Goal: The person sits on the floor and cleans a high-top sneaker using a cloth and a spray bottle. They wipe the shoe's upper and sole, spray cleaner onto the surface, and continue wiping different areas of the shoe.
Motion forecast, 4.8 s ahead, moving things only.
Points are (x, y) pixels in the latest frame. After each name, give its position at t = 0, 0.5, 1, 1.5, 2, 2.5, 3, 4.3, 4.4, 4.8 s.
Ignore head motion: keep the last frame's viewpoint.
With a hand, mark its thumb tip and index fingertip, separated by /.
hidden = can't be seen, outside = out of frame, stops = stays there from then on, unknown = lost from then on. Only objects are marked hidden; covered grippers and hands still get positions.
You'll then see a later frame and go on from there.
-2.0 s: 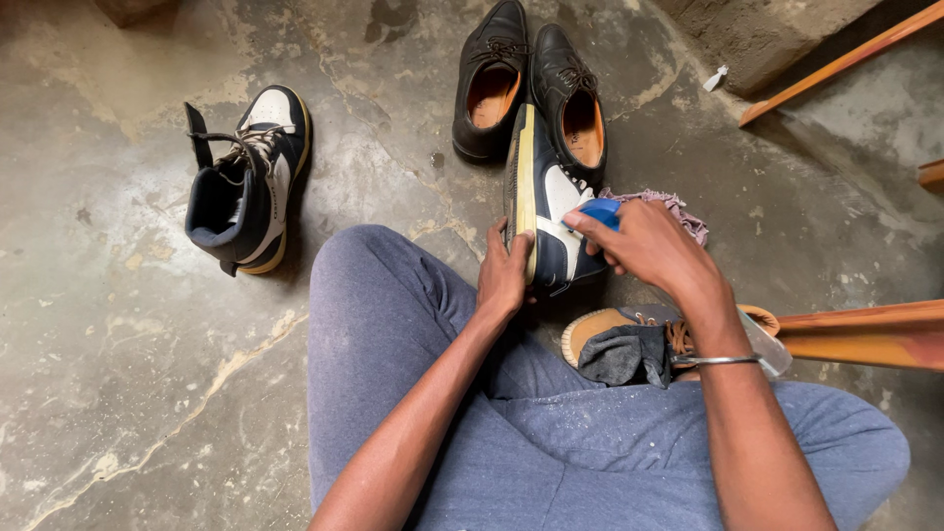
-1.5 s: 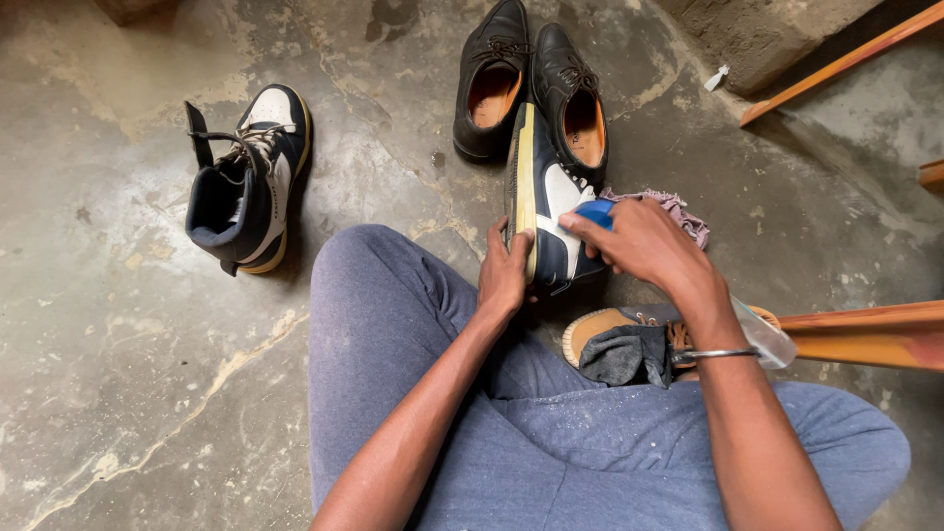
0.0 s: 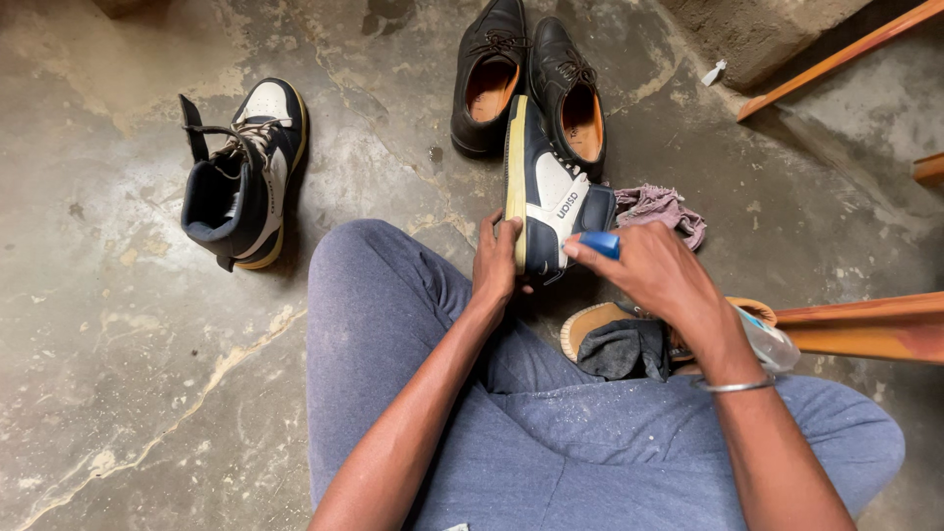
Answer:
spray bottle with blue nozzle: (730, 317) (727, 309) (735, 305) (728, 297) (754, 225) (757, 243) (749, 245) stops
pink cloth: (658, 211) (658, 211) (658, 211) (658, 211) (658, 211) (658, 211) (630, 195) (634, 209) (633, 208) (662, 205)
right hand: (568, 249)/(622, 268) (565, 261)/(604, 268) (572, 239)/(623, 258) (564, 240)/(596, 248) (655, 163)/(694, 167) (684, 205)/(703, 166) (628, 228)/(633, 220) (554, 266)/(552, 254) (557, 272)/(556, 262) (556, 239)/(566, 234)

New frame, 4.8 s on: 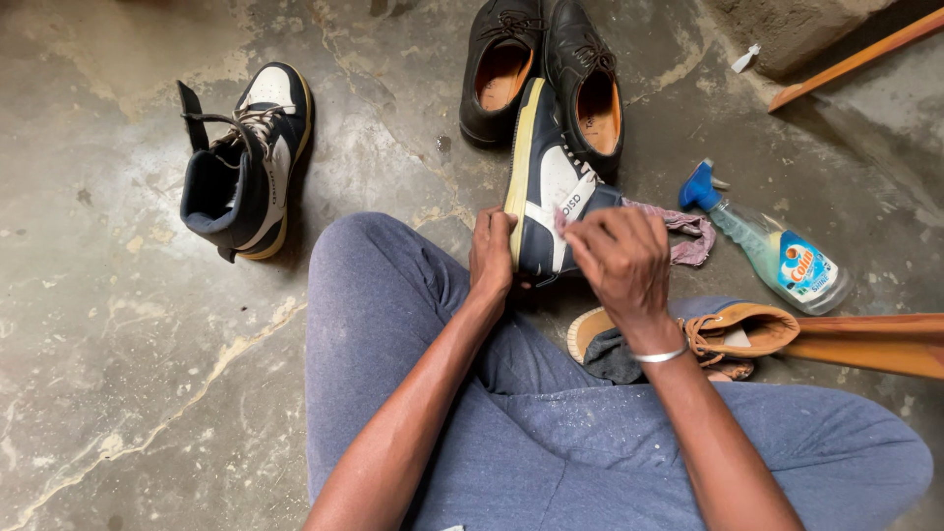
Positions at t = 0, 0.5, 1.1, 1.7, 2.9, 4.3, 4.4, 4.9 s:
pink cloth: (676, 230) (686, 236) (683, 231) (677, 225) (673, 220) (656, 228) (650, 230) (673, 226)
left hand: (508, 214)/(511, 212) (507, 216)/(511, 215) (509, 219)/(506, 212) (521, 215)/(508, 203) (516, 216)/(512, 217) (505, 210)/(519, 221) (502, 208)/(524, 223) (518, 213)/(534, 229)
right hand: (567, 235)/(577, 231) (566, 223)/(573, 217) (568, 230)/(574, 223) (575, 233)/(580, 224) (547, 225)/(549, 216) (567, 294)/(568, 284) (568, 293)/(571, 286) (589, 236)/(593, 218)

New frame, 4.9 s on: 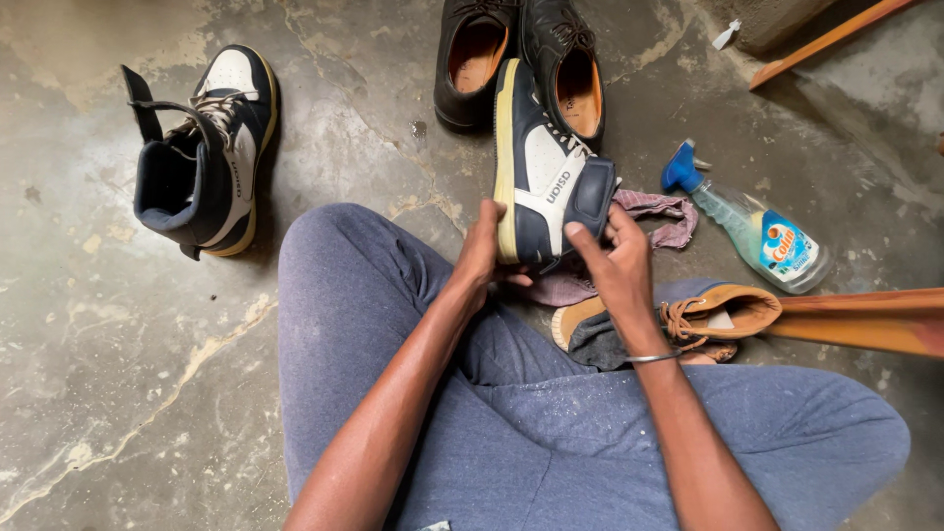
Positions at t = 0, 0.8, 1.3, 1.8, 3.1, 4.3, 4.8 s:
pink cloth: (652, 217) (652, 217) (652, 217) (632, 225) (590, 264) (604, 275) (603, 278)
left hand: (498, 203)/(517, 219) (542, 212)/(529, 222) (542, 221)/(524, 224) (540, 220)/(529, 222) (528, 210)/(535, 228) (542, 219)/(523, 223) (544, 219)/(530, 224)
right hand: (570, 226)/(574, 207) (578, 216)/(566, 211) (577, 229)/(590, 215) (563, 298)/(586, 275) (605, 266)/(606, 253) (581, 230)/(570, 233) (575, 235)/(570, 229)

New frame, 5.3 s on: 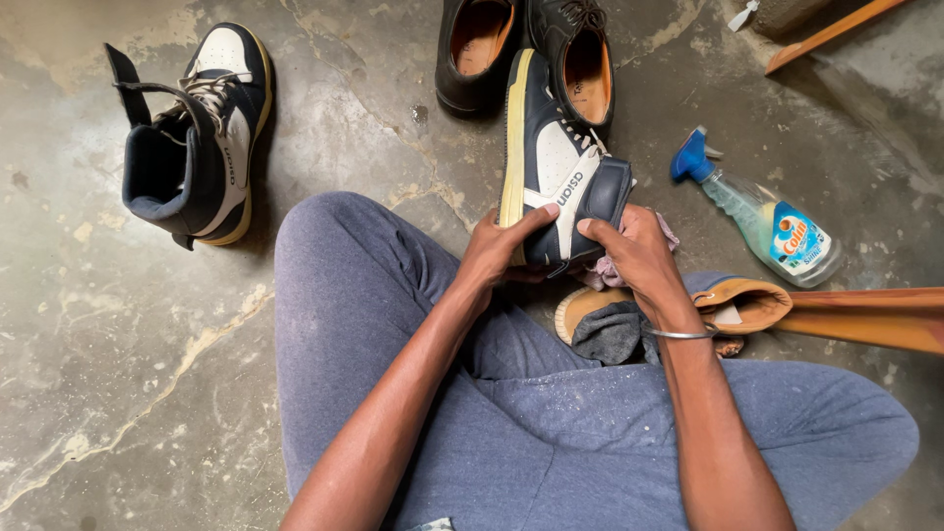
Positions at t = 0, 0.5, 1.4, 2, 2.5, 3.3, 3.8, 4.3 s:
left hand: (550, 211)/(525, 208) (560, 219)/(527, 216) (561, 222)/(531, 212) stops

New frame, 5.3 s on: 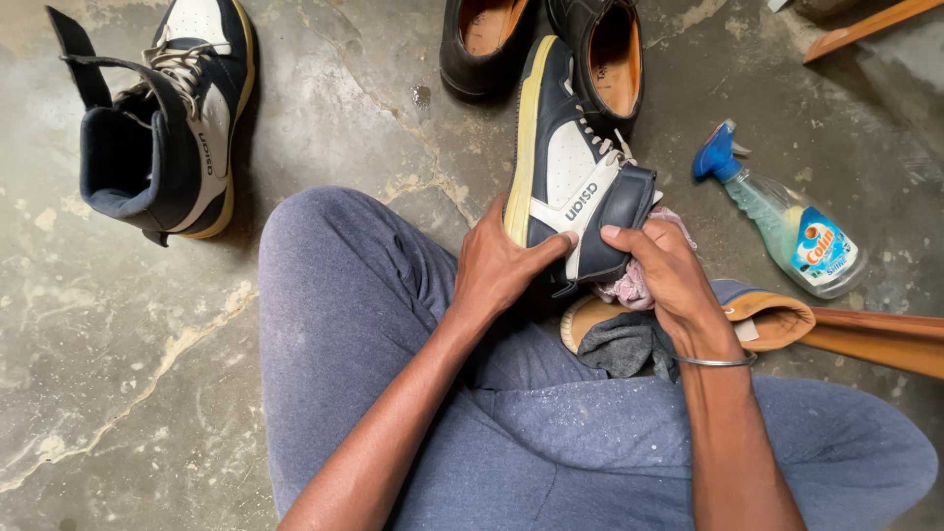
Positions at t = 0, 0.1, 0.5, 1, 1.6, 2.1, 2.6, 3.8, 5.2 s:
navy and white high-top sneaker: (572, 170) (573, 171) (570, 176) (574, 172) (558, 177) (553, 164) (551, 176) (593, 176) (544, 184)
pink cloth: (633, 280) (632, 282) (628, 285) (634, 286) (663, 246) (608, 249) (586, 200) (669, 251) (632, 259)
left hand: (570, 240)/(531, 204) (571, 239)/(531, 199) (572, 235)/(525, 203) (562, 227)/(525, 195) (539, 214)/(525, 213) (521, 206)/(530, 208) (534, 211)/(529, 212) (559, 288)/(573, 236) (508, 202)/(496, 238)
right hand: (610, 231)/(591, 235) (611, 233)/(593, 237) (604, 235)/(595, 248) (613, 231)/(595, 235) (666, 229)/(671, 191) (546, 249)/(537, 234) (598, 213)/(585, 197) (576, 283)/(580, 247) (639, 233)/(643, 208)

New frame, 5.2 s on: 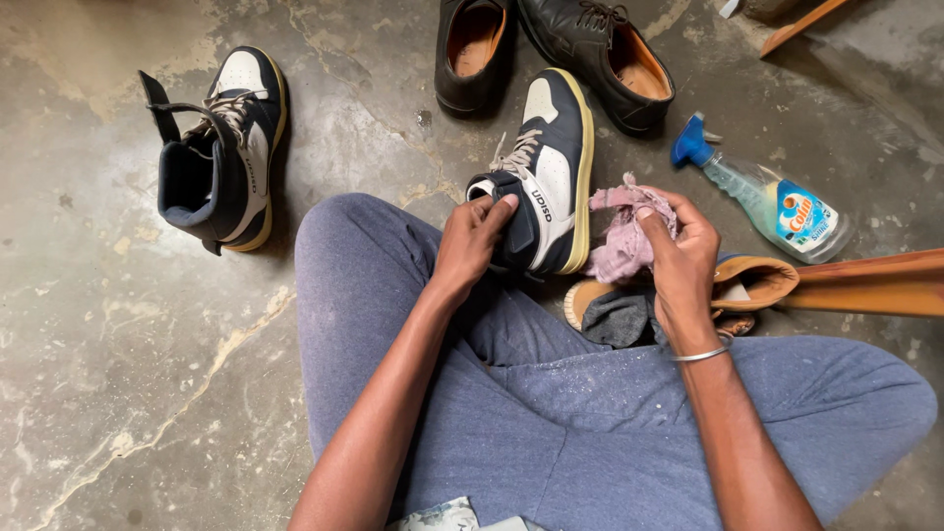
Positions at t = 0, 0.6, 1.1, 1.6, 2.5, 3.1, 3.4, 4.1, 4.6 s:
navy and white high-top sneaker: (543, 177) (535, 173) (540, 163) (525, 117) (548, 166) (561, 146) (609, 160) (565, 172) (565, 172)
pink cloth: (628, 232) (605, 238) (604, 227) (642, 227) (707, 229) (707, 229) (707, 229) (707, 229) (651, 225)
left hand: (512, 197)/(504, 232) (498, 189)/(531, 200) (500, 194)/(528, 198) (564, 238)/(548, 234) (591, 274)/(589, 250) (635, 295)/(639, 269) (547, 184)/(518, 175) (526, 188)/(548, 201) (530, 192)/(543, 205)
right hand: (637, 213)/(637, 189) (549, 267)/(534, 224) (559, 234)/(540, 188) (694, 195)/(667, 180) (592, 221)/(573, 214) (630, 202)/(623, 170) (680, 169)/(643, 172) (635, 172)/(624, 176) (648, 167)/(625, 181)

